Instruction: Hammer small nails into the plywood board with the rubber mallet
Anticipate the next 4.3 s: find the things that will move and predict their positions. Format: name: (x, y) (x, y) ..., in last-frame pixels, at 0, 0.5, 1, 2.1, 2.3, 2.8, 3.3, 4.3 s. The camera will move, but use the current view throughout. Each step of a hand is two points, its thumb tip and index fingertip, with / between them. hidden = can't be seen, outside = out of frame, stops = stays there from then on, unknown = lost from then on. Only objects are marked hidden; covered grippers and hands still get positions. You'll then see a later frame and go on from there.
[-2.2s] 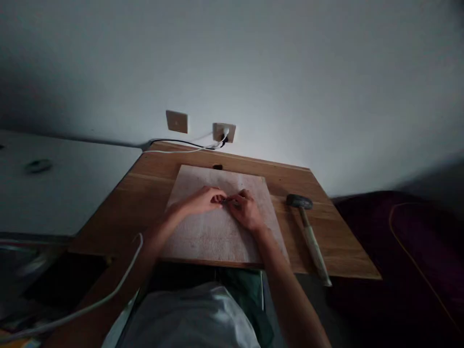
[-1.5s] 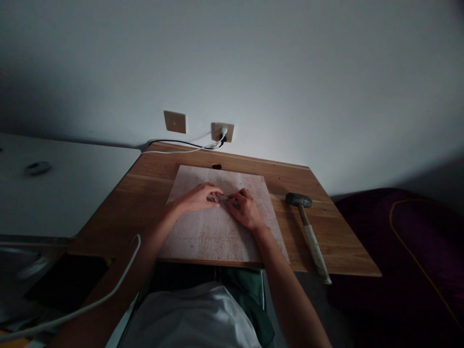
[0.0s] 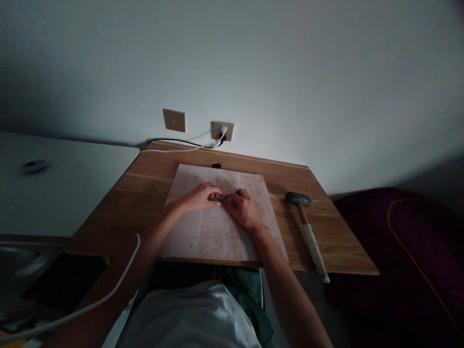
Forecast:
right hand: (225, 202)/(222, 199) (225, 202)/(221, 198) (223, 202)/(221, 200) (233, 198)/(228, 199) (233, 200)/(227, 199) (229, 202)/(224, 200) (229, 203)/(227, 194) (234, 197)/(231, 194)

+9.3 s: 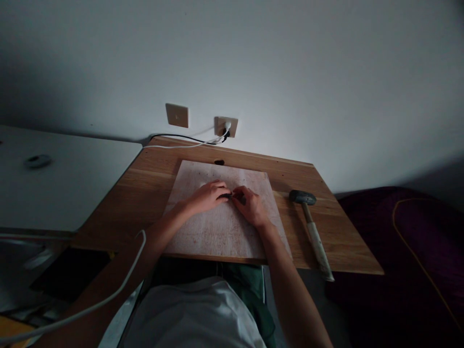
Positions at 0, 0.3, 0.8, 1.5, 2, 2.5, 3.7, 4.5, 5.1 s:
left hand: (227, 199)/(231, 198) (226, 198)/(231, 198) (226, 198)/(231, 198) (223, 188)/(226, 187) (220, 185)/(220, 189) (217, 196)/(224, 192) (216, 196)/(225, 193) (216, 196)/(224, 195) (217, 196)/(222, 196)

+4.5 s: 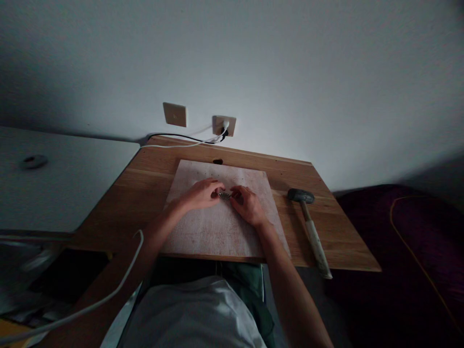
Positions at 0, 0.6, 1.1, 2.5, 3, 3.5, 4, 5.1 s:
rubber mallet with white handle: (310, 223) (310, 223) (310, 223) (310, 223) (310, 223) (310, 223) (294, 227) (255, 214)
left hand: (215, 195)/(222, 194) (215, 195)/(221, 196) (214, 195)/(220, 196) (216, 192)/(222, 189) (216, 188)/(221, 188) (220, 229)/(225, 223) (235, 249)/(241, 226) (243, 247)/(239, 219)
right hand: (232, 199)/(229, 192) (232, 199)/(229, 193) (232, 199)/(229, 192) (236, 193)/(233, 191) (235, 194)/(233, 193) (296, 205)/(299, 206) (292, 208)/(285, 205) (273, 225)/(266, 216)

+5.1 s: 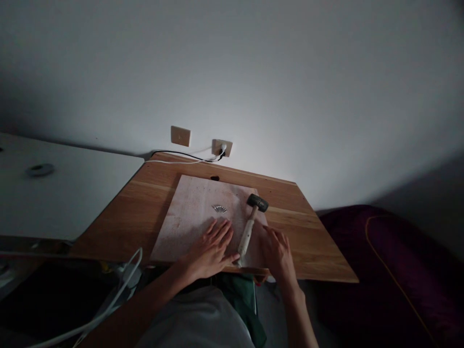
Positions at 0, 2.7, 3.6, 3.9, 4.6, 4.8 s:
plywood board: (215, 218) (164, 209) (226, 220) (227, 220) (217, 221) (218, 220)
rubber mallet with white handle: (249, 227) (191, 216) (260, 228) (260, 227) (252, 229) (252, 230)
bunch of small nails: (219, 208) (159, 197) (232, 213) (234, 215) (225, 217) (227, 218)
left hand: (238, 257)/(234, 231) (107, 226)/(107, 223) (180, 242)/(179, 237) (179, 242)/(179, 238) (165, 244)/(165, 239) (186, 234)/(189, 231)
right hand: (264, 236)/(259, 229) (204, 241)/(200, 234) (272, 244)/(267, 242) (273, 244)/(267, 241) (264, 245)/(260, 242) (257, 233)/(253, 226)

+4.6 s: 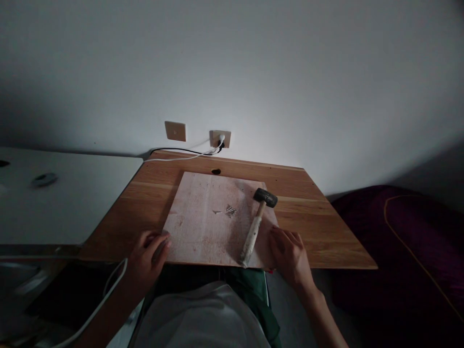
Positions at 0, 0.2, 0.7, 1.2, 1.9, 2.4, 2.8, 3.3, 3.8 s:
rubber mallet with white handle: (257, 221) (257, 222) (257, 224) (256, 224) (257, 224) (264, 223) (268, 224) (264, 224) (263, 224)
single small nail: hidden hidden hidden (228, 202) (221, 202) (250, 183) (252, 185) stops
left hand: (168, 243)/(169, 237) (188, 232)/(191, 228) (232, 205)/(234, 209) (223, 205)/(226, 204) (217, 205)/(217, 204) (246, 188)/(247, 187) (247, 187)/(250, 187) stops
right hand: (271, 237)/(267, 234) (262, 225)/(258, 219) (255, 218)/(252, 217) (256, 217)/(251, 217) (256, 218)/(251, 216) (265, 213)/(256, 216) (273, 212)/(260, 215) (268, 213)/(258, 217) (266, 213)/(257, 217)

